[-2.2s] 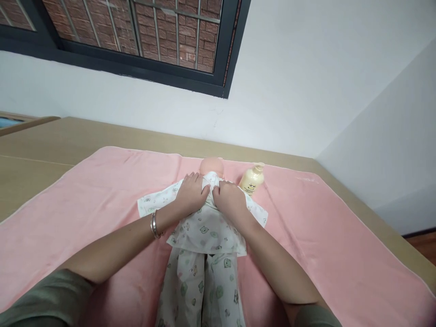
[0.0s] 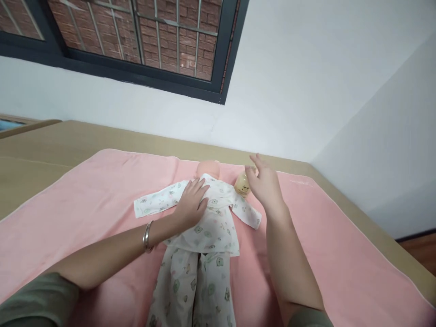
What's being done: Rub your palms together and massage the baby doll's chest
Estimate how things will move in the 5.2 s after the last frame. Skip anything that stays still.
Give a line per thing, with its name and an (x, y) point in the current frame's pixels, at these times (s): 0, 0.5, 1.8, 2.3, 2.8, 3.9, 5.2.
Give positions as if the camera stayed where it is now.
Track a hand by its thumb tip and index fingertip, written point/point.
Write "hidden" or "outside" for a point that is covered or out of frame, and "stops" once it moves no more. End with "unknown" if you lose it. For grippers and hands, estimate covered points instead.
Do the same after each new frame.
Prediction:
left hand: (205, 197)/(209, 187) (227, 160)/(239, 165) (203, 181)/(206, 162) (173, 203)/(202, 172) unknown
right hand: (247, 166)/(249, 155) (254, 171)/(248, 164) (188, 232)/(200, 177) unknown

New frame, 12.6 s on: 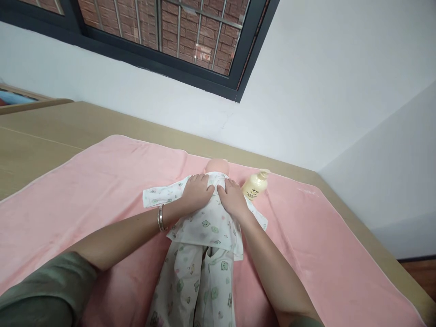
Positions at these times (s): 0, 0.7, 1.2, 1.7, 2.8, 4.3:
left hand: (209, 183)/(209, 182) (210, 183)/(207, 182) (210, 183)/(207, 182) (210, 181)/(208, 182) (214, 176)/(216, 169) (228, 168)/(240, 179)
right hand: (219, 183)/(221, 180) (219, 189)/(219, 183) (216, 192)/(220, 181) (223, 180)/(225, 172) (231, 180)/(229, 166) (259, 177)/(257, 171)

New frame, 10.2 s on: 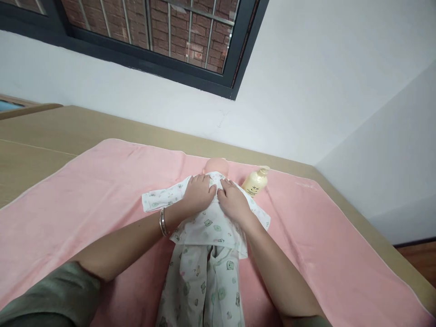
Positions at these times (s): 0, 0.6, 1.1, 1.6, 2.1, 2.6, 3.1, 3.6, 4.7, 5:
right hand: (220, 189)/(217, 181) (218, 187)/(221, 177) (217, 191)/(219, 182) (220, 188)/(222, 183) (222, 185)/(222, 182) (222, 183)/(223, 179) (223, 183)/(221, 185) (225, 180)/(224, 178) (220, 186)/(222, 188) (221, 182)/(223, 185)

